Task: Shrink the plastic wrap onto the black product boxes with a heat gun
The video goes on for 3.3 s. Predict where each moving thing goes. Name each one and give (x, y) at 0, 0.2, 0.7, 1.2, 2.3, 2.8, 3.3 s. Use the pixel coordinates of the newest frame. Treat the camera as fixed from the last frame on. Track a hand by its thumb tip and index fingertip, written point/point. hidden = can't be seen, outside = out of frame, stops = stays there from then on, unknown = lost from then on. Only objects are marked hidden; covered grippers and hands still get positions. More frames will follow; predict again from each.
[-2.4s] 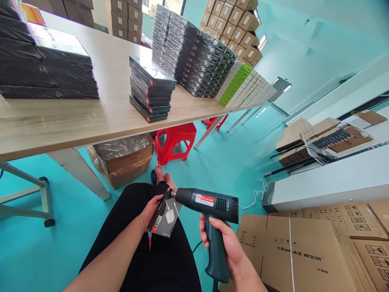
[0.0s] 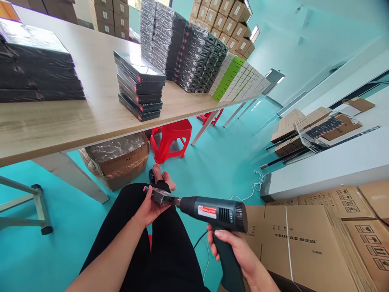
dark teal heat gun: (216, 217) (211, 220) (204, 226) (220, 219) (204, 223) (224, 223) (221, 229)
left hand: (154, 186)/(165, 187) (156, 187)/(165, 188) (157, 189)/(163, 188) (153, 187)/(163, 187) (156, 189)/(162, 189) (154, 196)/(159, 191) (153, 199)/(155, 194)
right hand: (214, 230)/(206, 229) (209, 234)/(201, 230) (204, 239)/(196, 234) (219, 229)/(210, 226) (203, 237)/(196, 231) (224, 235)/(213, 231) (222, 243)/(212, 239)

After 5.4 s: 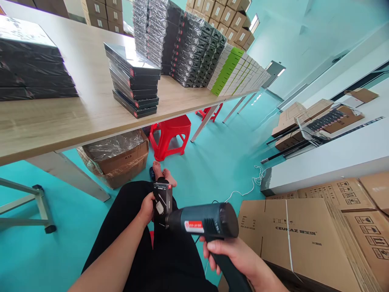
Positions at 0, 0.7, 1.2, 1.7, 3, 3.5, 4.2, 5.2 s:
dark teal heat gun: (207, 227) (212, 238) (223, 221) (204, 203) (194, 235) (211, 196) (215, 212) (222, 223)
black plastic-wrapped product box: hidden (161, 201) (160, 200) (161, 206) (161, 203) (162, 202) (164, 197) (163, 194)
right hand: (209, 243)/(202, 243) (215, 256)/(206, 253) (225, 229)/(216, 230) (205, 210)/(197, 210) (199, 254)/(197, 258) (210, 204)/(204, 203) (214, 224)/(207, 224) (220, 234)/(211, 232)

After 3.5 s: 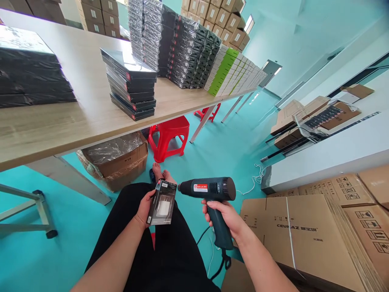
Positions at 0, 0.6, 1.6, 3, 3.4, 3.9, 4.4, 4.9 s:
dark teal heat gun: (210, 195) (214, 210) (221, 220) (214, 216) (221, 213) (217, 224) (214, 227) (229, 215)
black plastic-wrapped product box: (162, 203) (163, 198) (163, 195) (159, 191) (158, 194) (158, 195) (163, 205) (170, 201)
left hand: (158, 191)/(166, 193) (156, 188)/(166, 188) (154, 187)/(162, 186) (155, 192)/(159, 187) (152, 196)/(157, 189) (152, 197)/(153, 193) (159, 202)/(162, 198) (163, 205)/(167, 197)
right hand: (208, 202)/(203, 202) (213, 222)/(207, 222) (220, 232)/(211, 230) (213, 224)/(204, 221) (219, 223)/(211, 219) (218, 240)/(209, 238) (217, 241)/(208, 238) (229, 226)/(219, 222)

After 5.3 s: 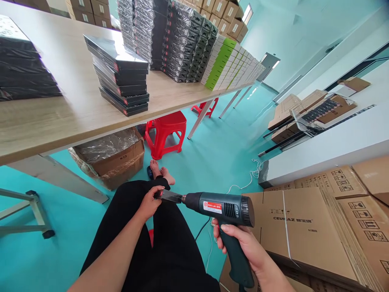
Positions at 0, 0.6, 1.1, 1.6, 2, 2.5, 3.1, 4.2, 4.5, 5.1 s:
dark teal heat gun: (222, 213) (223, 211) (202, 213) (221, 208) (210, 216) (204, 212) (220, 224) (227, 203) (223, 199) (205, 206)
black plastic-wrapped product box: (170, 196) (171, 197) (161, 197) (169, 196) (168, 199) (165, 198) (164, 202) (173, 197) (172, 197) (162, 199)
left hand: (160, 200)/(165, 190) (160, 201)/(166, 192) (161, 200)/(166, 194) (159, 200)/(163, 191) (160, 201)/(166, 194) (161, 201)/(168, 196) (158, 200)/(160, 195) (162, 204)/(173, 193) (163, 204)/(172, 193) (161, 206)/(169, 197)
right hand: (223, 225)/(215, 221) (220, 223)/(213, 221) (201, 226)/(194, 223) (217, 217)/(211, 216) (209, 228)/(202, 226) (201, 227)/(195, 227) (226, 241)/(216, 238) (230, 212)/(222, 212) (225, 206)/(218, 207) (208, 217)/(202, 216)

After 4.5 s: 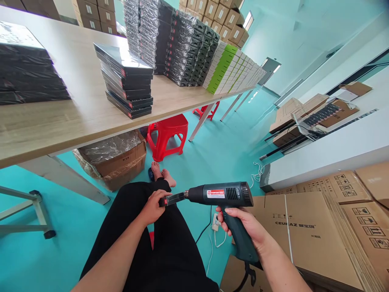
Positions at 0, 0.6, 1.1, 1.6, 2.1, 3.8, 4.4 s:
dark teal heat gun: (225, 201) (207, 208) (221, 202) (228, 208) (220, 221) (204, 192) (199, 220)
black plastic-wrapped product box: (173, 199) (164, 201) (170, 198) (162, 197) (158, 202) (157, 200) (156, 190)
left hand: (164, 206)/(174, 195) (163, 207)/(170, 199) (162, 204)/(167, 195) (157, 203)/(160, 195) (154, 195)/(161, 188) (152, 190)/(161, 189) (150, 185)/(158, 184)
right hand: (226, 209)/(219, 209) (210, 219)/(203, 218) (218, 214)/(211, 214) (232, 219)/(222, 218) (226, 234)/(216, 233) (204, 204)/(198, 202) (201, 233)/(192, 227)

